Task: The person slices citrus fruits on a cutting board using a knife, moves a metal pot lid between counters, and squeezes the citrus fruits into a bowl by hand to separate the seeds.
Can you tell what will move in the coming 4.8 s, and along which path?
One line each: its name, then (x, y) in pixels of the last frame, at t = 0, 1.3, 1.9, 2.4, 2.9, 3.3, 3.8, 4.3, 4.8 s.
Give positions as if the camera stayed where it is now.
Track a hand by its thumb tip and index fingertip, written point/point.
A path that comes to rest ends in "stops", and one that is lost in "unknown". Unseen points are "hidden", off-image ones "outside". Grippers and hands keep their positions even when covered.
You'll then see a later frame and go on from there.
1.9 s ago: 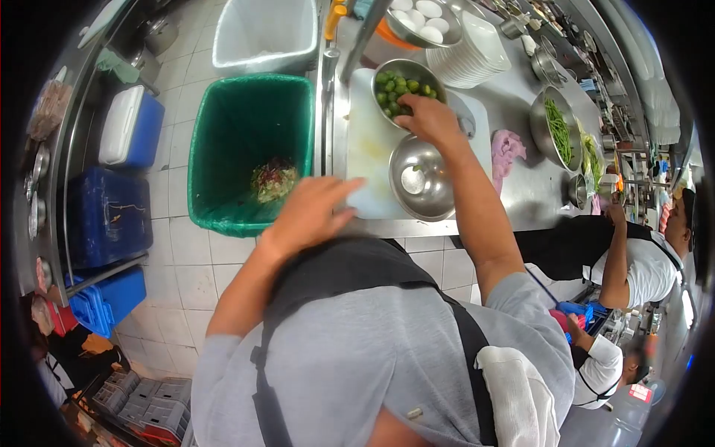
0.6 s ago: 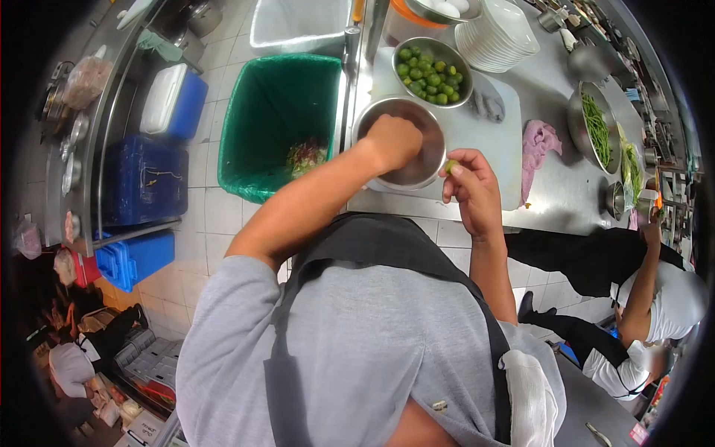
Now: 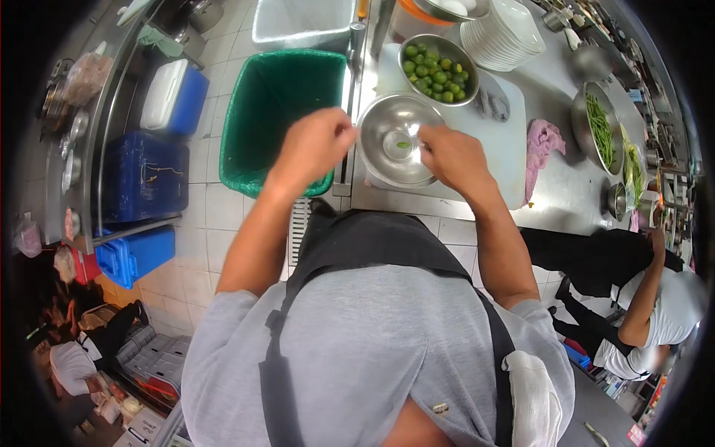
small green citrus fruit: hidden (317, 161) hidden hidden hidden hidden (350, 82) hidden hidden
left hand: (354, 132)/(346, 128) (306, 138)/(330, 136) (386, 119)/(410, 117) (380, 113)/(404, 113) (375, 108)/(401, 111) (376, 109)/(402, 111) (382, 105)/(412, 110) (386, 106)/(414, 113) (380, 106)/(406, 111)
right hand: (426, 147)/(424, 140) (314, 173)/(314, 158) (412, 152)/(407, 136) (398, 136)/(401, 128) (403, 119)/(403, 118) (400, 114)/(415, 126) (354, 87)/(355, 69) (426, 93)/(414, 76) (429, 106)/(424, 90)

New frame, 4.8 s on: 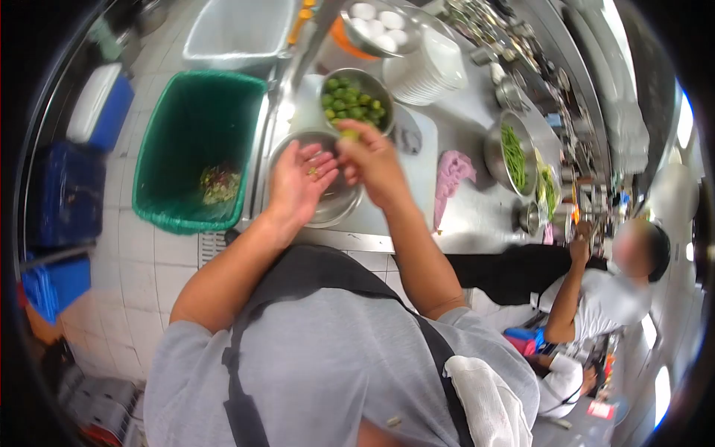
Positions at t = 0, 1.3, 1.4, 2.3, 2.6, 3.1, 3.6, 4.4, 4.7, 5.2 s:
right hand: (342, 144)/(339, 126) (311, 160)/(323, 162) (310, 160)/(321, 164) (307, 155)/(320, 161) (304, 155)/(313, 160) (363, 107)/(366, 95) (362, 106)/(367, 96) (320, 180)/(316, 163) (312, 172)/(317, 164) (319, 162)/(324, 162)

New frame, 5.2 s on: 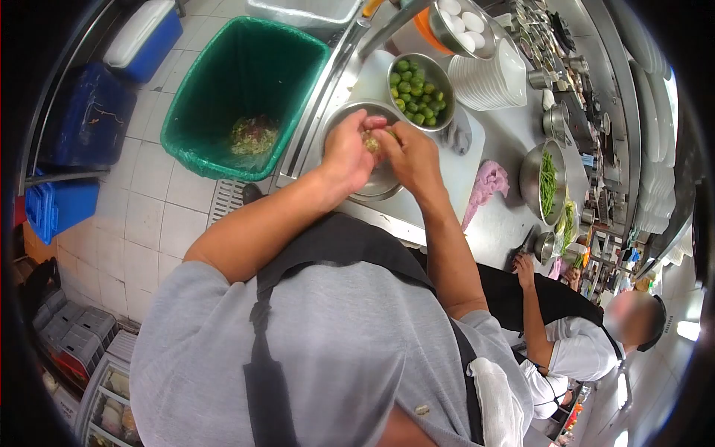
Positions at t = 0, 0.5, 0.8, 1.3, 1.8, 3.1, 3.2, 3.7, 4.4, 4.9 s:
small green citrus fruit: (373, 139) (368, 140) (364, 144) (377, 135) (364, 83) hidden hidden hidden hidden hidden
small green citrus fruit: hidden hidden hidden hidden hidden (420, 135) (410, 136) (382, 140) (391, 133) (397, 128)
right hand: (380, 135)/(384, 137) (373, 143)/(373, 126) (365, 157)/(365, 140) (378, 138)/(379, 136) (393, 78)/(402, 70) (407, 137)/(409, 120) (397, 142)/(402, 127) (376, 145)/(379, 133) (373, 131)/(380, 138) (385, 131)/(393, 137)

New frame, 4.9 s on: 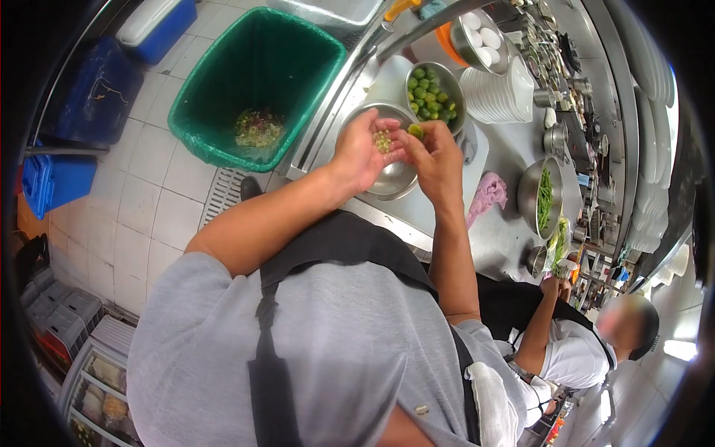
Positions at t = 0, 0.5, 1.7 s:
right hand: (403, 132)/(410, 139) (420, 118)/(422, 128) (427, 138)/(430, 115)

